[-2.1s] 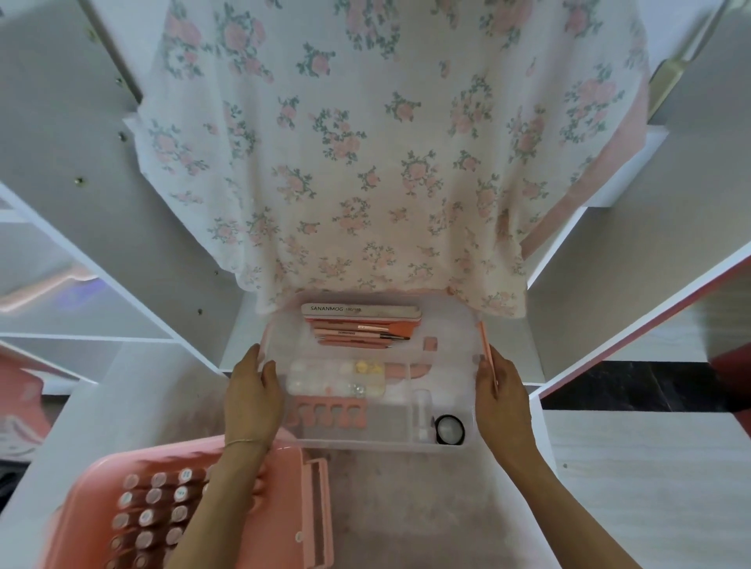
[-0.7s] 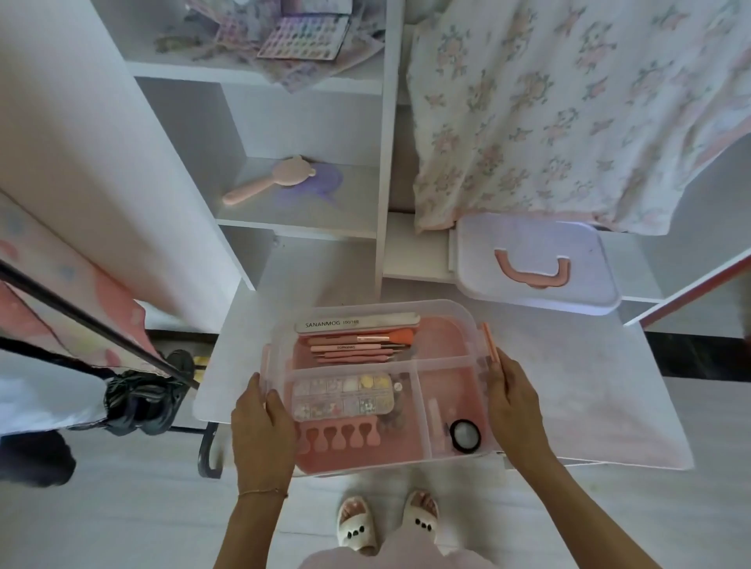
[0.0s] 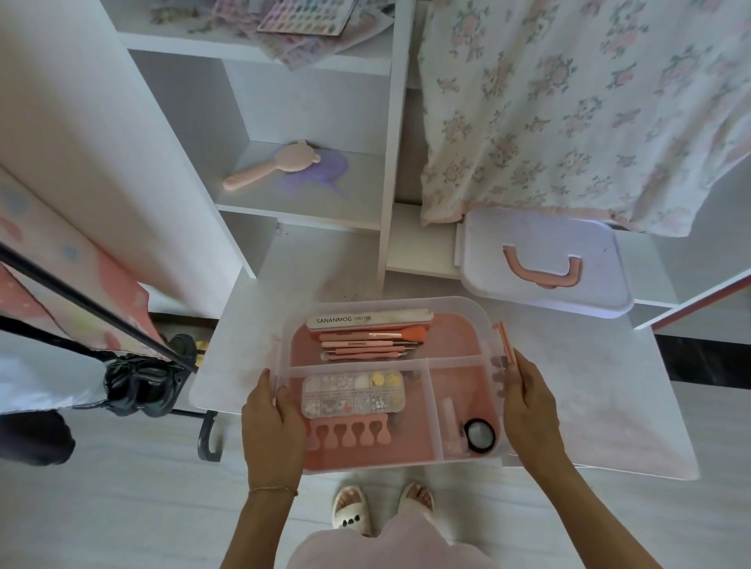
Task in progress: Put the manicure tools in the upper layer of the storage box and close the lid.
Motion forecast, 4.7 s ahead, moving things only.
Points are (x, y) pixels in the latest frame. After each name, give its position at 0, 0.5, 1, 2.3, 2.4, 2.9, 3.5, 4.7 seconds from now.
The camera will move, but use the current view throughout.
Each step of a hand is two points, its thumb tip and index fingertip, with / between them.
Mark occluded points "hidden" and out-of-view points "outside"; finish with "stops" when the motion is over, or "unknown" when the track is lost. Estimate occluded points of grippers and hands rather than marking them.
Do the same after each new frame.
left hand: (278, 388)/(268, 366) (288, 378)/(278, 366) (419, 344)/(414, 317) (480, 350)/(476, 324) (443, 341)/(459, 323) (278, 394)/(292, 411) (260, 405)/(260, 393) (245, 386)/(278, 373)
right hand: (511, 361)/(496, 347) (510, 362)/(497, 343) (511, 375)/(502, 340) (521, 365)/(510, 347) (518, 353)/(504, 332) (328, 363)/(310, 339) (270, 339)/(264, 338) (266, 337)/(262, 329)

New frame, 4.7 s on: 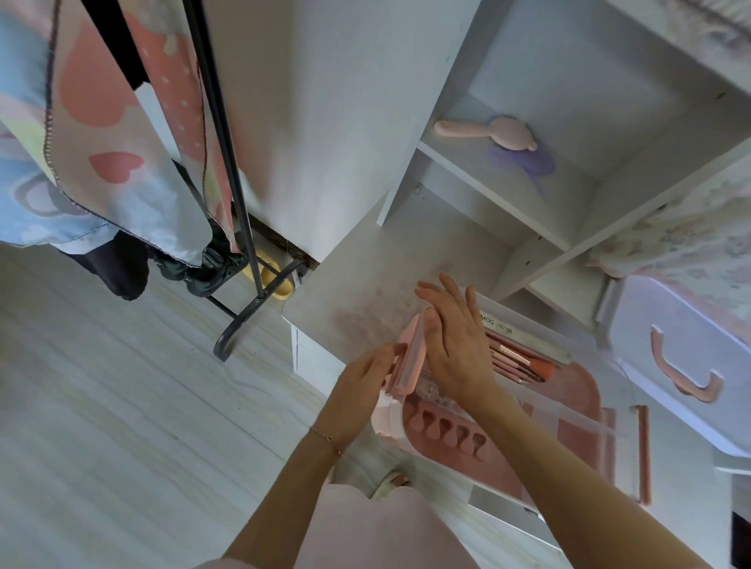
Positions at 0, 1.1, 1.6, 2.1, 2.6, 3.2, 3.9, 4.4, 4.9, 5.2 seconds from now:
white box lid with pink handle: (689, 361) (689, 361) (684, 364) (689, 371) (714, 404) (673, 398) (545, 401) (555, 417) (546, 412) (540, 411)
left hand: (395, 341)/(415, 342) (623, 349)/(617, 325) (589, 357)/(591, 361) (596, 359)/(592, 362) (618, 343)/(604, 328) (558, 298)/(584, 298) (438, 332)/(427, 303) (450, 365)/(419, 315) (437, 361)/(409, 320) (437, 361)/(399, 322)
right hand: (432, 304)/(413, 289) (700, 389)/(699, 370) (668, 377)/(673, 352) (718, 364)/(699, 354) outside (714, 344)/(686, 319) (569, 363)/(553, 344) (570, 381)/(557, 364) (554, 397)/(543, 380) (532, 422)/(522, 407)

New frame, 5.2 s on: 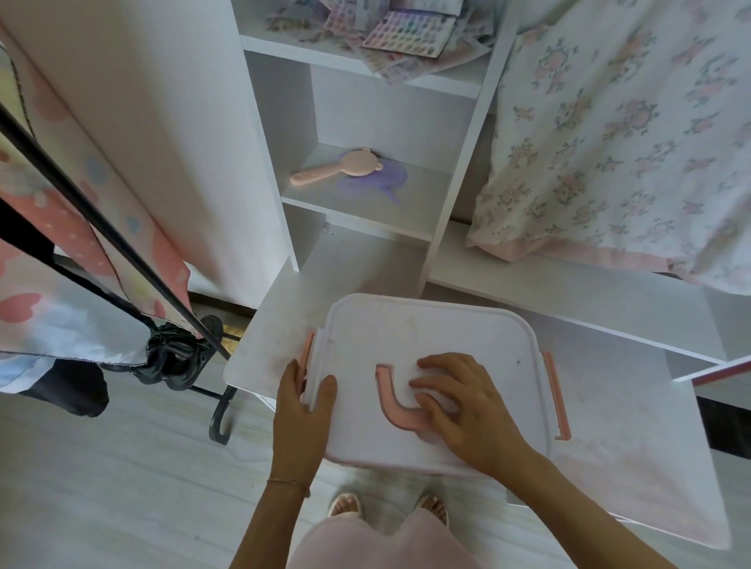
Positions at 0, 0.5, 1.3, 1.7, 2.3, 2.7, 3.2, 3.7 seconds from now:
left hand: (332, 373)/(300, 351) (332, 370)/(308, 336) (310, 336)/(318, 320) (322, 341)/(317, 317) (342, 358)/(314, 323) (459, 352)/(452, 325) (517, 363)/(509, 315) (517, 363)/(513, 315)
right hand: (419, 397)/(413, 387) (385, 383)/(383, 331) (335, 339)/(337, 291) (335, 340)/(338, 294) (359, 327)/(346, 302) (484, 347)/(472, 319) (555, 386)/(533, 372) (532, 388)/(545, 353)

